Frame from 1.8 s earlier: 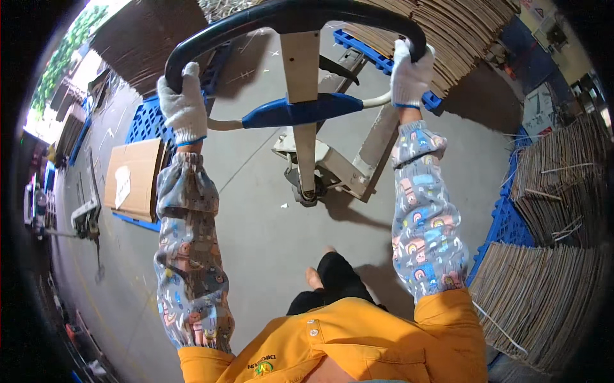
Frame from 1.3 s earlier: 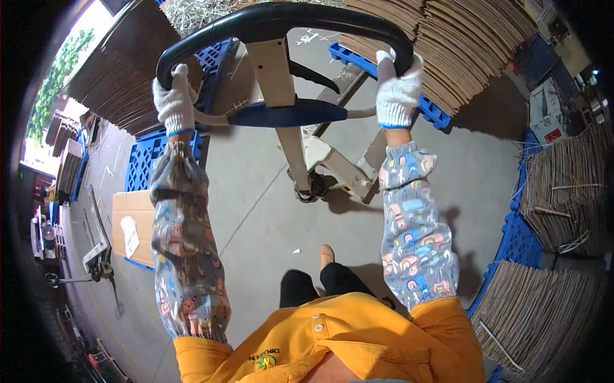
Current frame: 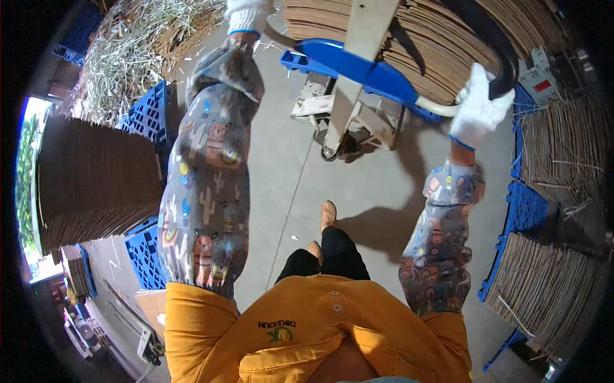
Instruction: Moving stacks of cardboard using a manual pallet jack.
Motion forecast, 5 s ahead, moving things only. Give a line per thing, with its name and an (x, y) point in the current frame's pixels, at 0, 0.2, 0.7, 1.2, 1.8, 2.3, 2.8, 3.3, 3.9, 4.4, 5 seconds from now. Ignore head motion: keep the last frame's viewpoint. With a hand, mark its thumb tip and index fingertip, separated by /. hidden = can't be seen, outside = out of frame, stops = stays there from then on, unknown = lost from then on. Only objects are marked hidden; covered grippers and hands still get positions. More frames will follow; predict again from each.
white manual pallet jack: (342, 113) (355, 100) (371, 66) (359, 83) (357, 82) (363, 89) (345, 78) (350, 83) (324, 97) (335, 99) (344, 92)
blue pallet stacked with cardboard sheets: (422, 38) (422, 38) (422, 38) (422, 38) (422, 38) (398, 33) outside outside (333, 29) (345, 26) (350, 42)
left hand: outside outside (234, 58)/(232, 52) (280, 25)/(274, 15) (240, 230)/(237, 227) (248, 181)/(242, 177) (231, 218)/(224, 213) (248, 247)/(244, 243) (250, 183)/(244, 172) (239, 249)/(237, 245) (250, 245)/(248, 242)
right hand: (475, 68)/(487, 74) (485, 72)/(489, 77) (418, 160)/(439, 138) (414, 69)/(430, 86) (297, 250)/(301, 255) (346, 221)/(352, 221) (317, 247)/(321, 243) (302, 266)/(314, 273) (359, 213)/(362, 211) (302, 269)/(309, 274) (303, 263)/(310, 269)

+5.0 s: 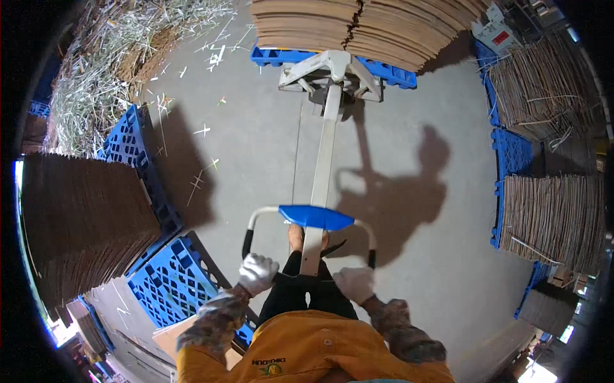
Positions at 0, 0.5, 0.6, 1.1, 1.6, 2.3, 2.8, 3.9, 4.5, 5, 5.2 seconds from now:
white manual pallet jack: (335, 84) (324, 101) (323, 96) (325, 89) (333, 75) (306, 106) (265, 134) (287, 179) (272, 128) (260, 112) (259, 115)
blue pallet stacked with cardboard sheets: (355, 24) (347, 23) (342, 26) outside outside (315, 7) (257, 41) hidden outside outside outside
left hand: (274, 273)/(271, 270) (269, 223)/(261, 215) (269, 228)/(261, 223) (264, 274)/(259, 270) (269, 275)/(264, 272) (256, 279)/(252, 276) (232, 259)/(230, 253) (187, 309)/(175, 297) (189, 28)/(190, 31) (175, 46)/(173, 42) (162, 61)/(160, 62)
right hand: (336, 275)/(344, 279) (378, 223)/(383, 217) (374, 230)/(382, 229) (340, 277)/(344, 277) (327, 278)/(340, 278) (335, 284)/(341, 284) (298, 266)/(311, 270) (323, 349)/(332, 334) (365, 50)/(389, 42) (384, 70)/(405, 66) (385, 60)/(402, 48)

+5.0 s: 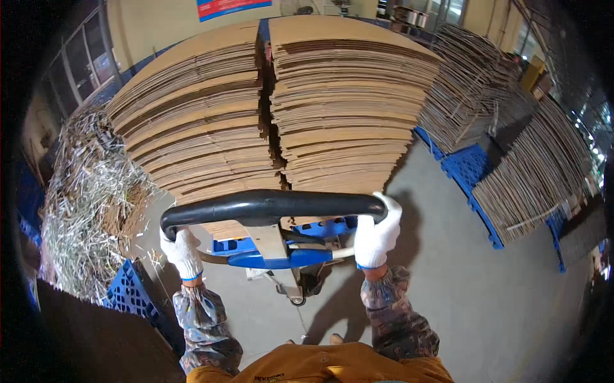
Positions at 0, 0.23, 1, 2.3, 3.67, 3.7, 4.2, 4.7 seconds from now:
white manual pallet jack: (286, 276) (288, 279) (277, 279) (184, 263) (146, 182) (147, 182) (141, 174) (138, 120)
blue pallet stacked with cardboard sheets: (273, 129) (273, 130) (251, 146) (200, 154) (192, 82) (193, 83) (178, 100) (175, 60)
left hand: (180, 222)/(177, 218) (175, 239)/(173, 239) (240, 278)/(225, 276) (180, 250)/(170, 243) (116, 158)/(114, 157) (117, 158)/(114, 157) (113, 140)/(108, 130) (124, 105)/(121, 100)
right hand: (364, 206)/(378, 195) (363, 198)/(371, 182) (324, 119)/(322, 120) (248, 115)/(249, 116) (220, 79)/(227, 78) (220, 80)/(227, 78) (227, 75)/(231, 73) (207, 63)/(215, 63)

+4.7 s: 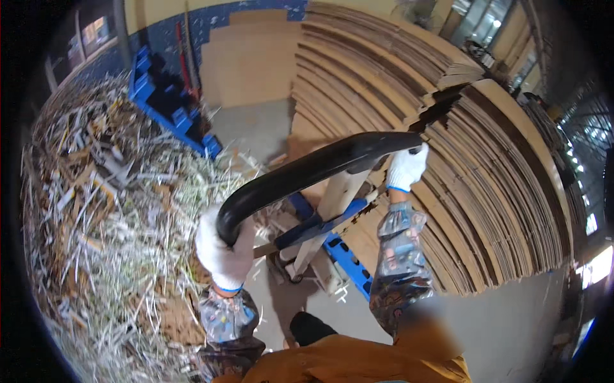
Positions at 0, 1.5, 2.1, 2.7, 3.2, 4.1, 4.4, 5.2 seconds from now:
white manual pallet jack: (307, 251) (293, 100) (319, 87) (345, 89) (359, 94) (358, 120) (359, 117) (393, 134)
blue pallet stacked with cardboard sheets: (422, 153) (382, 58) (396, 53) (417, 72) (419, 72) (423, 91) (422, 95) (428, 89)
left hand: (247, 222)/(234, 210) (281, 49)/(278, 45) (326, 43)/(322, 39) (375, 56)/(373, 52) (421, 79)/(417, 80) (450, 97)/(445, 100) (458, 95)/(453, 101) (458, 99)/(453, 100)
right hand: (409, 140)/(415, 143) (394, 92)/(401, 95) (402, 92)/(408, 95) (394, 92)/(400, 96) (392, 99)/(399, 102) (427, 127)/(426, 142) (421, 117)/(426, 129) (468, 151)/(468, 161)

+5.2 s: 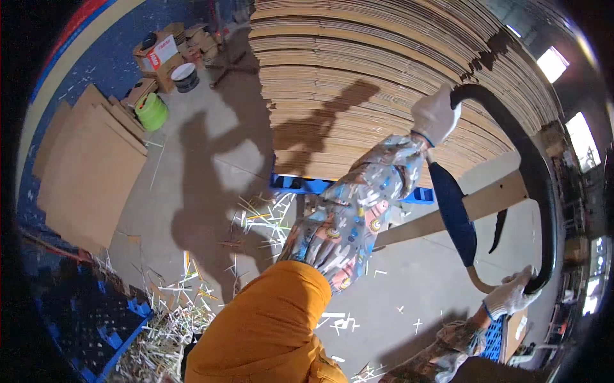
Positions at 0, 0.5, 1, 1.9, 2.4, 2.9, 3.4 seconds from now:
white manual pallet jack: (393, 236) (408, 231) (351, 195) (334, 174) (324, 155) (354, 148) (339, 139)
blue pallet stacked with cardboard sheets: (393, 91) (396, 76) (394, 68) (372, 49) (377, 39) (377, 31) (385, 38)
left hand: (460, 100)/(446, 97) (457, 119)/(446, 110) (430, 164)/(421, 164) (417, 130)/(408, 126) (384, 91)/(374, 88) (348, 64)/(339, 64) (316, 52)/(307, 54)
right hand: (532, 266)/(528, 269) (542, 207)/(539, 212) (493, 120)/(496, 116) (446, 61)/(445, 60) (437, 47)/(437, 52) (428, 42)/(429, 48) (424, 47)/(428, 52)

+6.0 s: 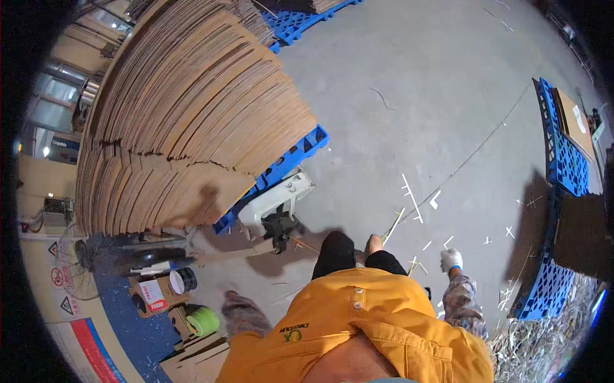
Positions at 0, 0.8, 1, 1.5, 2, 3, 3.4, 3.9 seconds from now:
left hand: (241, 299)/(243, 294) (311, 204)/(312, 209) (314, 215)/(317, 220) (392, 246)/(393, 248) (440, 243)/(441, 242) (417, 199)/(419, 196) (431, 211)/(432, 209) (466, 227)/(465, 224)
right hand: (437, 250)/(437, 254) (435, 196)/(434, 200) (432, 188)/(433, 193) (409, 139)/(412, 142) (302, 190)/(306, 187) (149, 198)/(154, 197) (130, 177)/(136, 173) (136, 174)/(142, 167)

